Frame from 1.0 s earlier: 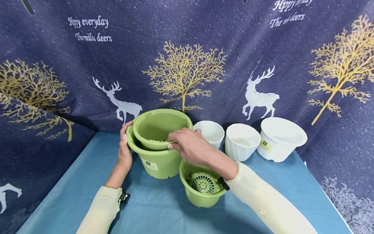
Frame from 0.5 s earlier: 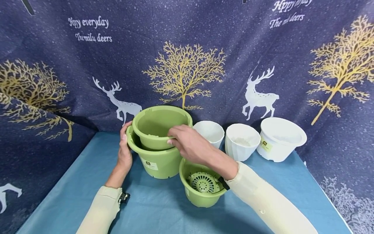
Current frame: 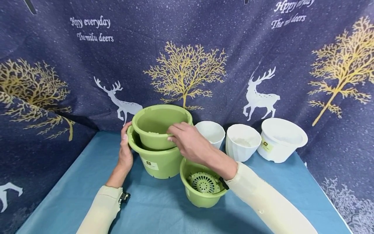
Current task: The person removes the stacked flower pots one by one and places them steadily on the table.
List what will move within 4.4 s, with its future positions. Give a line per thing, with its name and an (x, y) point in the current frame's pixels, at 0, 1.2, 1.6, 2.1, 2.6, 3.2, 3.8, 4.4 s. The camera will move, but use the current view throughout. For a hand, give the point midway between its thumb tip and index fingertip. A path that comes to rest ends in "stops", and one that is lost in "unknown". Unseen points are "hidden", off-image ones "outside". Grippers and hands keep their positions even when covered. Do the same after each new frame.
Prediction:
medium green plastic flower pot: (162, 128) (158, 127) (159, 126) (159, 125) (159, 123) (160, 121) (161, 118) (162, 116)
right hand: (166, 138) (168, 140) (168, 139) (170, 137) (171, 136) (171, 134) (173, 133) (175, 130)

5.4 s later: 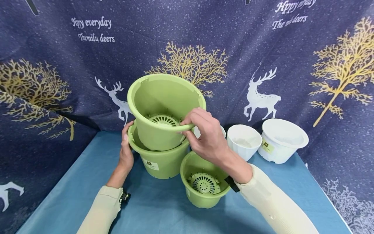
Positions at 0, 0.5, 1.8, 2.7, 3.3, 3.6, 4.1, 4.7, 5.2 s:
medium green plastic flower pot: (165, 112) (169, 110) (181, 117) (193, 120) (201, 122) (209, 121) (219, 124) (227, 123) (234, 123)
right hand: (181, 128) (186, 126) (205, 133) (221, 143) (231, 147) (242, 149) (252, 151) (261, 149) (266, 148)

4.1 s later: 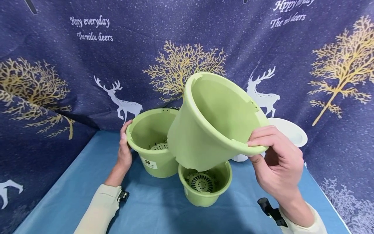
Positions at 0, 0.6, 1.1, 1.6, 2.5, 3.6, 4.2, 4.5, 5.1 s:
medium green plastic flower pot: (215, 122) (224, 121) (230, 121) (235, 123) (240, 128) (258, 133) (263, 140) (263, 144) (268, 146)
right hand: (247, 149) (257, 148) (262, 146) (266, 146) (268, 147) (290, 151) (293, 154) (292, 155) (301, 155)

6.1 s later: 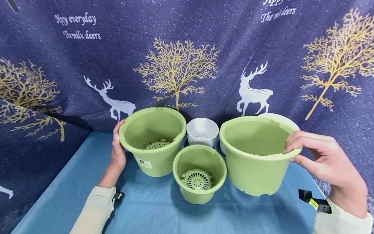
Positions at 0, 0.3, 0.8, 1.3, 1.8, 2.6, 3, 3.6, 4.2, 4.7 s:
medium green plastic flower pot: (259, 154) (258, 158) (256, 164) (255, 165) (256, 168) (257, 171) (258, 171) (261, 171) (262, 172) (263, 174)
right hand: (289, 157) (286, 158) (283, 163) (282, 165) (284, 165) (287, 167) (289, 167) (293, 165) (294, 169) (296, 179)

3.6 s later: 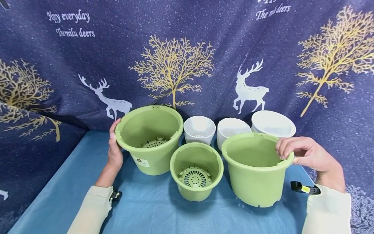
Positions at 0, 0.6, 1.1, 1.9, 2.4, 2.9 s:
right hand: (288, 161) (289, 165) (291, 175) (287, 182) (287, 184) (284, 178)

